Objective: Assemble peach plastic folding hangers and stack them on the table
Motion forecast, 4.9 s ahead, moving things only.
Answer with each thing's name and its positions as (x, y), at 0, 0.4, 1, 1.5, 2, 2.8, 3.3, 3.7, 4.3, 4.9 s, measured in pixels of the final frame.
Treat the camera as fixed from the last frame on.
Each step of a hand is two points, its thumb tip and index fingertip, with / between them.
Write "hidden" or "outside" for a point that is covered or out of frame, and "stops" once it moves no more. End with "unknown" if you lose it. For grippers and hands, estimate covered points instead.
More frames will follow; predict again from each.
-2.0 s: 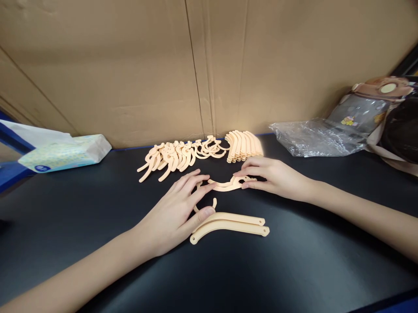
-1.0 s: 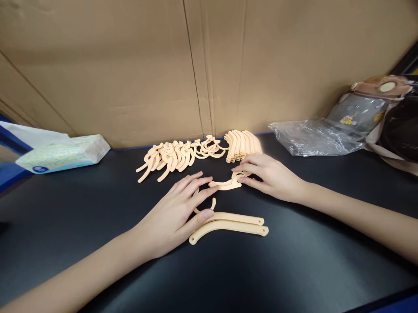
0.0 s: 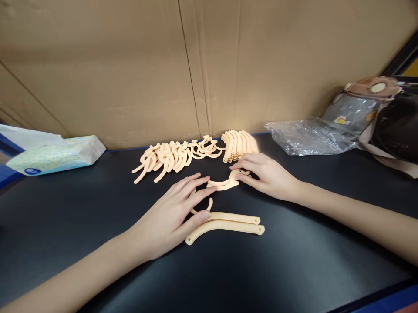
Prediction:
peach plastic hanger hook: (193, 210) (193, 210) (193, 210) (193, 210) (190, 203) (176, 187) (200, 201) (201, 199) (209, 181) (216, 179)
left hand: (210, 211)/(218, 189) (209, 211)/(217, 189) (206, 211)/(215, 187) (205, 208)/(213, 184) (199, 196)/(184, 199) (181, 180)/(178, 184) (200, 200)/(201, 205) (200, 200)/(204, 200) (205, 202)/(205, 176) (201, 195)/(201, 178)
right hand: (237, 176)/(231, 173) (237, 176)/(231, 172) (237, 176)/(231, 172) (237, 176)/(231, 172) (241, 173)/(231, 169) (240, 176)/(231, 174) (226, 201)/(205, 194) (224, 209)/(213, 201) (224, 208)/(217, 199) (224, 213)/(221, 206)

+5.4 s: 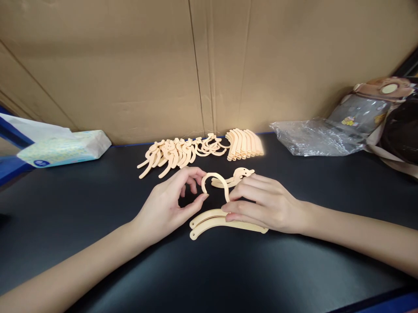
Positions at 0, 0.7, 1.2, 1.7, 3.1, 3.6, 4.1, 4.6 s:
peach plastic hanger hook: (223, 180) (222, 179) (224, 185) (234, 174) (238, 169) (238, 170) (243, 170) (241, 174)
long peach plastic hanger arm: (228, 223) (228, 223) (228, 223) (229, 224) (229, 228) (198, 249) (195, 247) (183, 218)
left hand: (204, 194)/(206, 178) (202, 192)/(208, 178) (203, 197)/(210, 196) (210, 226)/(206, 220) (201, 227)/(195, 212) (194, 204)/(202, 205) (200, 208)/(174, 224) (200, 208)/(194, 213)
right hand: (228, 218)/(232, 212) (227, 218)/(225, 207) (231, 205)/(224, 205) (238, 188)/(227, 192) (238, 185)/(232, 189) (238, 186)/(232, 190) (237, 189)/(229, 190) (233, 199)/(227, 199)

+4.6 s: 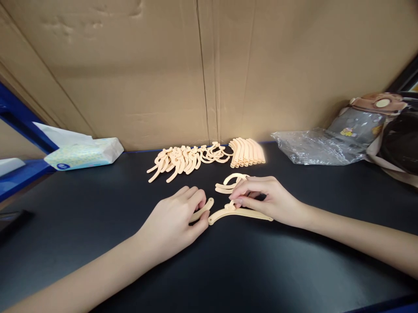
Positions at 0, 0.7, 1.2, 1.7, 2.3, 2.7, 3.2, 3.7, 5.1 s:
peach plastic hanger hook: (244, 178) (240, 178) (241, 195) (246, 190) (244, 181) (244, 174) (242, 176) (242, 178) (247, 176)
long peach plastic hanger arm: (190, 219) (193, 215) (192, 217) (194, 216) (198, 217) (198, 215) (200, 210) (198, 209) (196, 207)
left hand: (205, 210)/(200, 215) (213, 213)/(210, 212) (205, 215)/(201, 223) (211, 213)/(214, 210) (213, 216)/(221, 209) (213, 216)/(220, 209) (214, 214)/(224, 208) (216, 215)/(225, 205) (214, 214)/(224, 203)
right hand: (236, 202)/(230, 202) (235, 201)/(231, 199) (235, 207)/(228, 203) (235, 200)/(230, 200) (238, 192)/(236, 192) (239, 195)/(236, 192) (237, 198)/(233, 197) (237, 199)/(233, 200) (237, 196)/(234, 197)

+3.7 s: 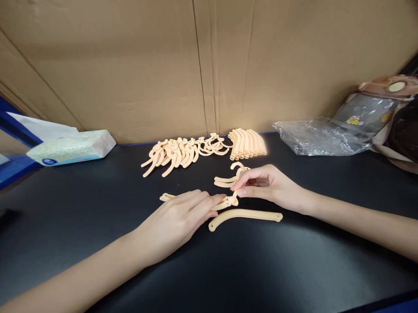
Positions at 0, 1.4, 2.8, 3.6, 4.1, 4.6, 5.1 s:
peach plastic hanger hook: (242, 171) (248, 168) (248, 172) (247, 173) (242, 165) (210, 160) (199, 168)
long peach plastic hanger arm: (195, 206) (192, 203) (194, 202) (194, 202) (183, 197) (182, 212) (175, 224)
left hand: (215, 212)/(224, 200) (213, 211)/(223, 198) (214, 206)/(221, 197) (216, 207)/(221, 198) (206, 199)/(219, 186) (208, 184)/(206, 197) (202, 186)/(207, 190)
right hand: (238, 194)/(233, 195) (237, 190)/(235, 192) (235, 190)/(233, 192) (233, 193)/(231, 194) (236, 203)/(218, 185) (235, 228)/(231, 213) (236, 206)/(234, 212)

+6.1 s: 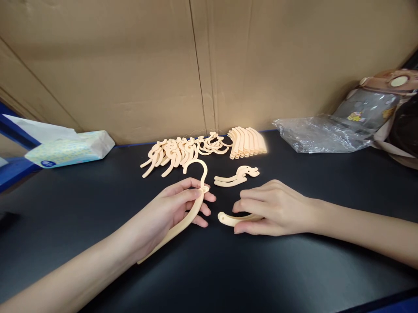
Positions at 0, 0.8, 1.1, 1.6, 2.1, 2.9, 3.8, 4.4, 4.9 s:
peach plastic hanger hook: (205, 168) (210, 169) (211, 169) (213, 173) (219, 180) (219, 179) (225, 180) (226, 181) (227, 183)
long peach plastic hanger arm: (176, 230) (176, 233) (175, 235) (176, 235) (176, 238) (180, 238) stops
long peach plastic hanger arm: (251, 219) (250, 211) (244, 208) (246, 207) (245, 206) (246, 214) (248, 215) (248, 212) (248, 210)
left hand: (208, 191)/(210, 192) (211, 193)/(210, 202) (213, 194)/(210, 203) (215, 193)/(215, 202) (216, 199)/(221, 207) (221, 209)/(217, 216) (222, 205)/(226, 209) (221, 207)/(222, 221) (223, 207)/(223, 217)
right hand: (236, 230)/(240, 214) (245, 213)/(246, 218) (237, 213)/(230, 207) (241, 210)/(229, 205) (237, 213)/(226, 202) (236, 222)/(231, 209) (233, 223)/(252, 218) (233, 222)/(254, 218) (233, 222)/(247, 215)

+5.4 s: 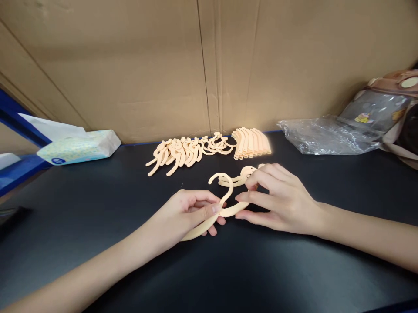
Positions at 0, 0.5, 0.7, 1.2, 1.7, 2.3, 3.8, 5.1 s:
peach plastic hanger hook: (231, 182) (231, 182) (231, 183) (227, 179) (228, 179) (231, 183) (241, 191) (242, 191)
long peach plastic hanger arm: (187, 236) (188, 236) (188, 236) (188, 235) (195, 236) (226, 213) (240, 212) (245, 209)
long peach plastic hanger arm: (248, 198) (243, 186) (240, 185) (233, 185) (233, 184) (238, 178) (243, 189) (248, 188)
left hand: (227, 207)/(227, 214) (227, 207)/(227, 214) (227, 207)/(227, 214) (225, 208)/(227, 215) (225, 211)/(231, 216) (221, 219)/(228, 208) (218, 212)/(228, 207) (215, 205)/(220, 200)
right hand: (239, 211)/(243, 202) (239, 209)/(239, 198) (240, 209)/(238, 200) (239, 211)/(230, 197) (239, 217)/(227, 195) (242, 192)/(245, 194) (249, 191)/(249, 194) (262, 179)/(265, 177)

